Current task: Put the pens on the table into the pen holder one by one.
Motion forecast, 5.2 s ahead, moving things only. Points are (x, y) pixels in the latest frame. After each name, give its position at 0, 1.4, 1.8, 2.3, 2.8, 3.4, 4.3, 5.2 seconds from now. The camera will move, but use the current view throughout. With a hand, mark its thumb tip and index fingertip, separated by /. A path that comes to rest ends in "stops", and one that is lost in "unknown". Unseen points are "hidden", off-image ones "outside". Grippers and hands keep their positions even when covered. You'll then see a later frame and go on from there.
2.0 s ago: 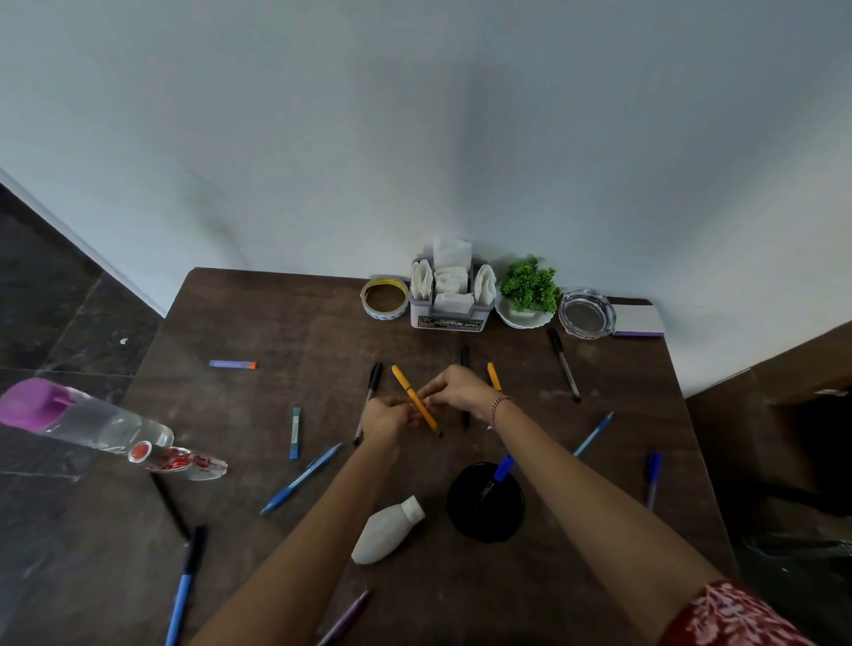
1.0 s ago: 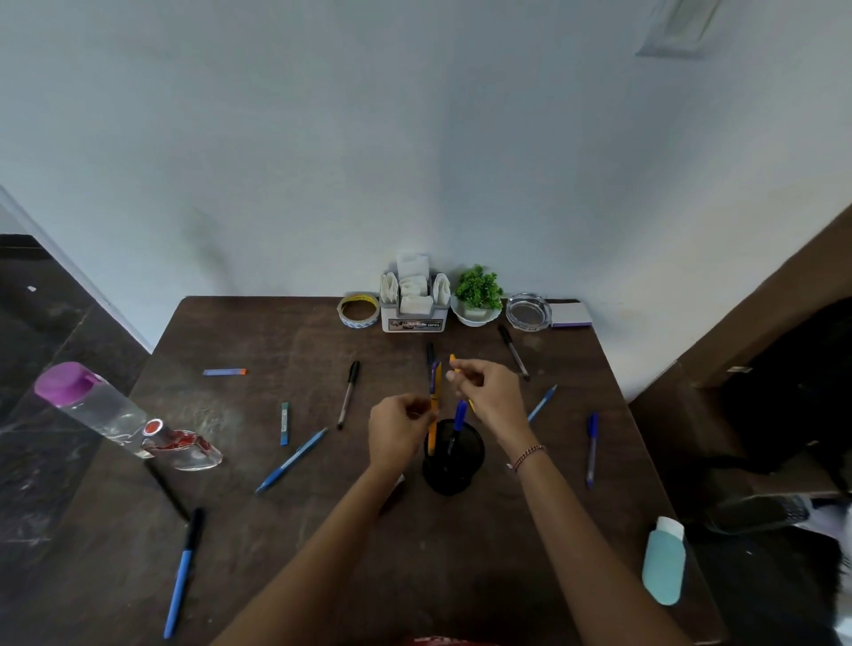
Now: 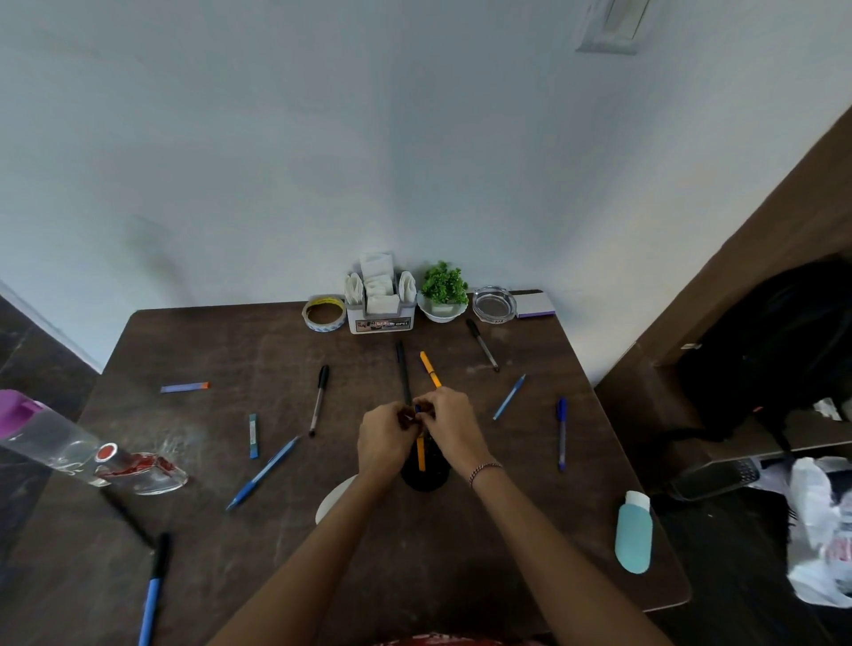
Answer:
orange pen: (431, 372) (437, 383) (436, 384) (436, 350) (427, 333) (425, 401) (411, 443) (411, 445)
left hand: (416, 418)/(411, 409) (427, 366)/(428, 376) (426, 367)/(432, 372) (429, 350)/(430, 349) (424, 333)/(419, 329) (421, 402)/(423, 394) (413, 423)/(410, 416) (380, 377)/(382, 374)
right hand: (421, 409)/(417, 394) (445, 381)/(444, 383) (437, 388)/(440, 383) (433, 355)/(437, 349) (428, 349)/(428, 336) (428, 370)/(432, 353) (419, 423)/(414, 398) (447, 369)/(438, 361)

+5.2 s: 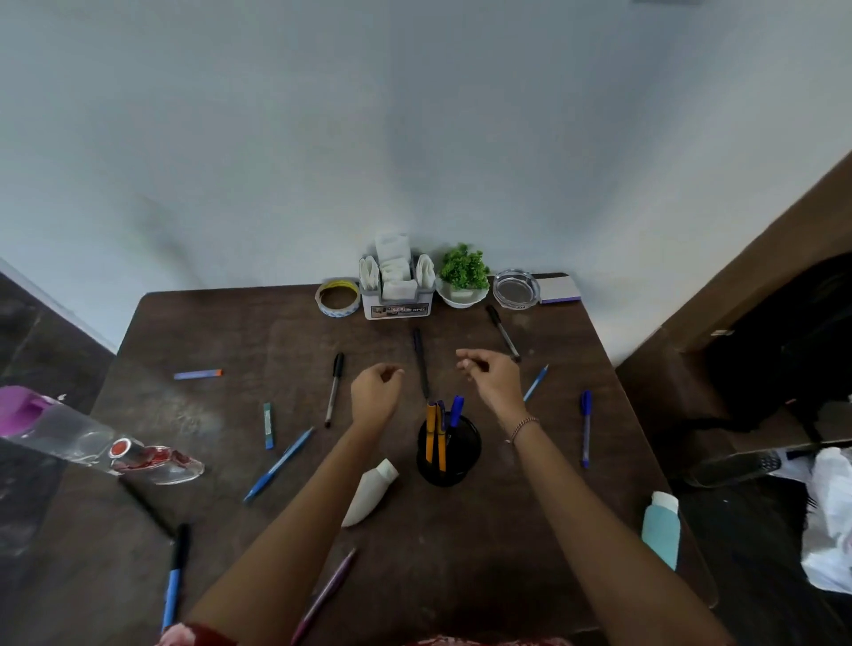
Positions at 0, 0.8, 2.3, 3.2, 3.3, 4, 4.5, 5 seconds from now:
dark pen with blue end: (421, 362) (427, 356) (440, 363) (446, 423) (444, 423) (442, 423) (441, 435) hidden
left hand: (397, 371)/(399, 366) (415, 376)/(421, 379) (438, 380)/(432, 367) (441, 434)/(442, 417) (440, 433)/(442, 415) (435, 430)/(436, 423) (448, 390)/(440, 397) (494, 342)/(490, 347)
right hand: (468, 363)/(459, 354) (441, 386)/(433, 383) (438, 336)/(451, 325) (452, 429)/(448, 406) (452, 431)/(446, 408) (450, 430)/(444, 413) (465, 409)/(463, 389) (509, 351)/(506, 344)

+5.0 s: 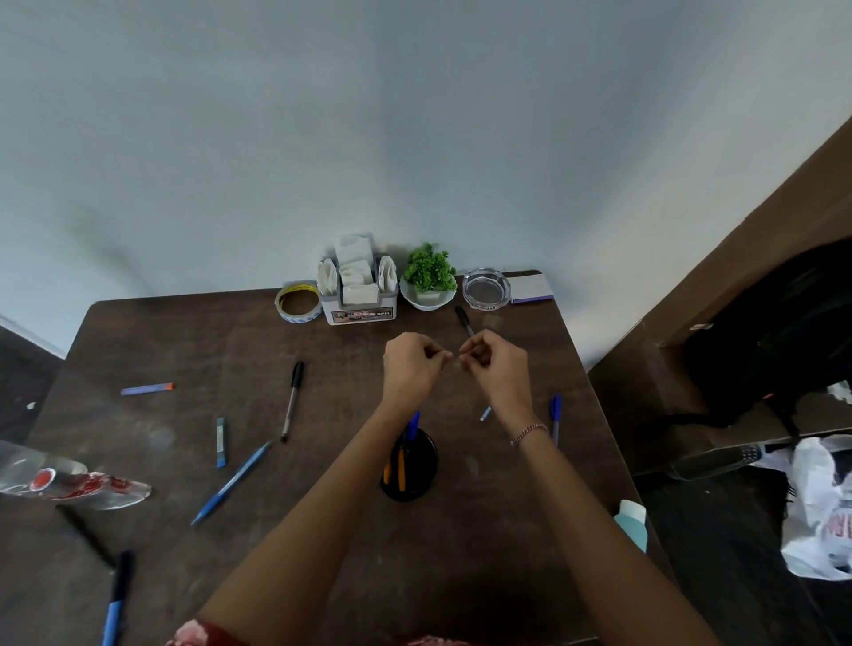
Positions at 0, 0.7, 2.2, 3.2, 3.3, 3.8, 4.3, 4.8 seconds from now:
clear pen with black cap: (469, 328) (473, 328) (410, 363) (399, 443) (399, 447) (390, 455) (384, 455) hidden
left hand: (450, 351)/(447, 356) (478, 335)/(481, 335) (416, 373)/(407, 367) (400, 444)/(396, 429) (400, 444)/(395, 431) (386, 454)/(388, 449) (368, 446)/(368, 440) (274, 414)/(282, 421)
right hand: (466, 360)/(462, 354) (487, 337)/(482, 336) (412, 391)/(413, 376) (398, 434)/(399, 421) (404, 438)/(401, 426) (400, 451)/(397, 437) (394, 448)/(388, 434) (302, 408)/(295, 400)

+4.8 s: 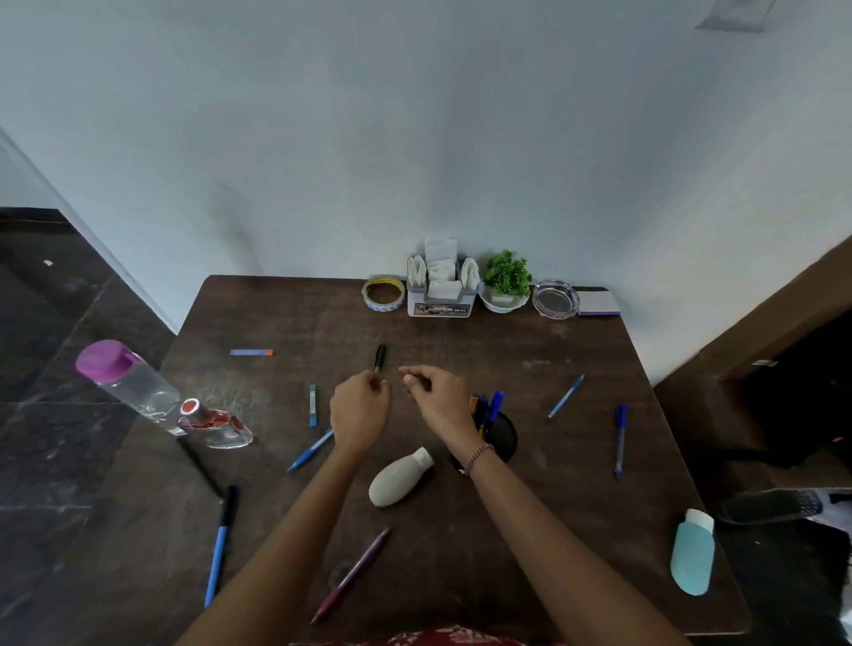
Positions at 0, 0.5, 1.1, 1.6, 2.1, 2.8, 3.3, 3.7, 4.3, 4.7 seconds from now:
clear pen with black cap: (377, 370) (377, 370) (377, 375) (374, 358) (390, 362) (454, 391) (488, 399) (474, 422) (465, 427) hidden
left hand: (378, 379)/(382, 387) (365, 378)/(374, 389) (365, 387)/(372, 384) (372, 367)/(372, 369) (390, 374)/(389, 371) (449, 404)/(451, 391) (488, 406)/(488, 392) (471, 430)/(472, 415) (464, 431)/(457, 417) (500, 403)/(502, 404)
right hand: (408, 375)/(399, 368) (390, 389)/(380, 387) (372, 397)/(371, 393) (374, 377)/(375, 369) (397, 382)/(393, 372) (463, 362)/(471, 348) (488, 396)/(490, 378) (479, 425)/(477, 410) (477, 431)/(465, 408) (521, 411)/(515, 398)

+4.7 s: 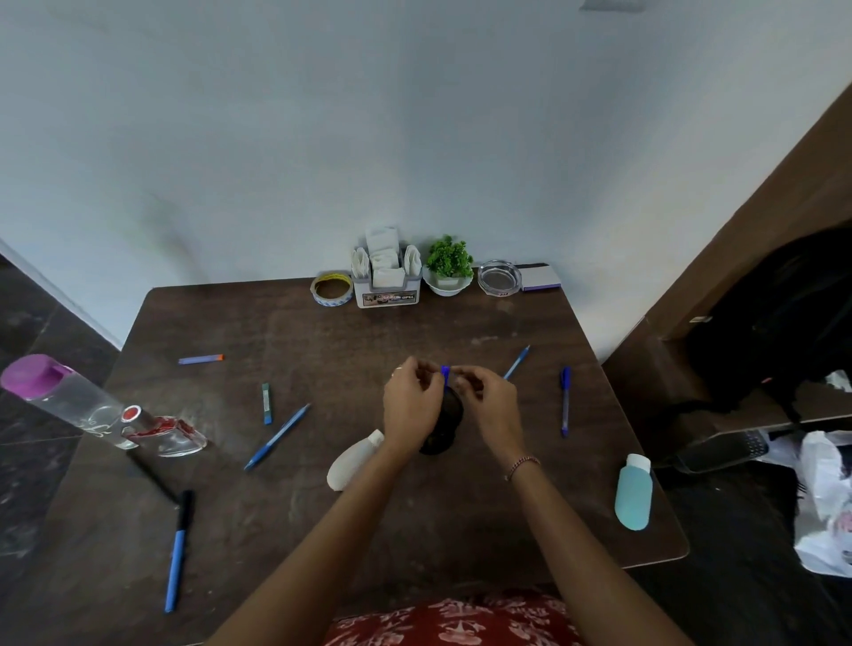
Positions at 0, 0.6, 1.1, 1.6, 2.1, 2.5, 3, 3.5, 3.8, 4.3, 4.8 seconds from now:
pen with dark blue cap: (564, 401) (564, 401) (563, 401) (545, 391) (497, 353) (452, 357) (431, 372) (440, 381) (436, 385) (434, 389) hidden
left hand: (435, 372)/(437, 373) (537, 391)/(544, 401) (566, 394)/(581, 408) (540, 404)/(545, 403) (494, 374)/(495, 374) (455, 350)/(450, 349) (435, 361)/(427, 357) (439, 384)/(436, 373) (436, 380)/(431, 373) (434, 383)/(429, 373) (456, 337)/(451, 339)
right hand: (459, 379)/(453, 368) (566, 406)/(566, 399) (570, 420)/(569, 410) (550, 414)/(549, 404) (502, 385)/(501, 373) (463, 390)/(459, 374) (455, 357)/(452, 341) (443, 368)/(439, 357) (441, 378)/(437, 367) (438, 383)/(435, 370) (494, 346)/(492, 340)

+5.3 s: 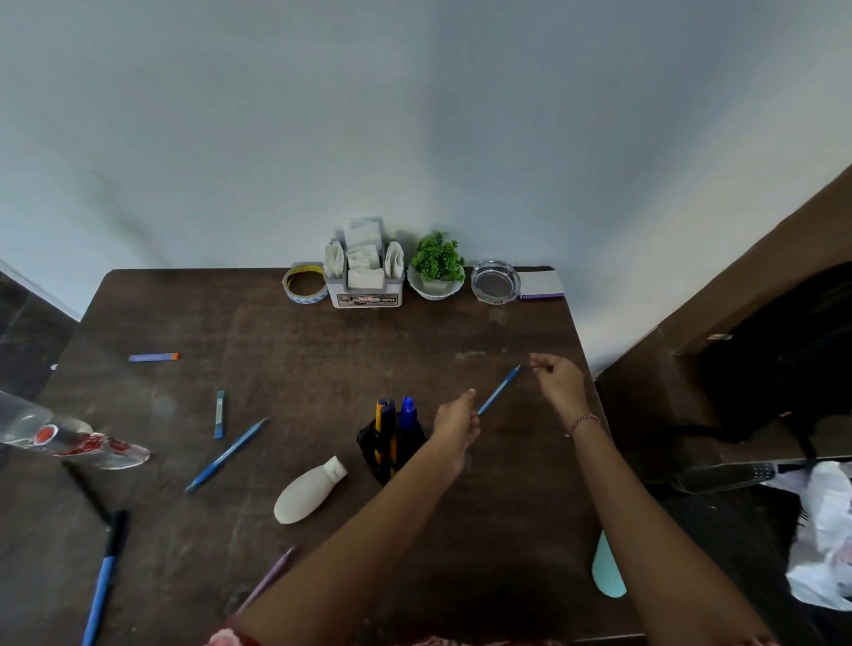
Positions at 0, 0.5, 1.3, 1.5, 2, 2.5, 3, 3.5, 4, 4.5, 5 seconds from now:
slim light blue pen: (498, 390) (502, 384) (497, 392) (493, 394) (427, 416) (371, 475) (378, 480) (377, 482) (369, 489) hidden hidden
left hand: (473, 393)/(481, 403) (473, 377)/(470, 394) (462, 392)/(461, 403) (459, 398)/(466, 404) (429, 417)/(429, 409) (390, 428)/(391, 408) (392, 442)/(392, 428) (388, 449)/(388, 442) (375, 456)/(377, 446) (345, 456)/(337, 449) (252, 538)/(256, 538)
right hand: (540, 368)/(533, 358) (529, 368)/(530, 349) (519, 362)/(523, 348) (517, 358)/(522, 339) (451, 373)/(462, 346) (396, 416)/(390, 392) (394, 439)/(390, 441) (401, 458)/(393, 467) (393, 464)/(391, 440) (369, 456)/(362, 451) (276, 537)/(274, 535)

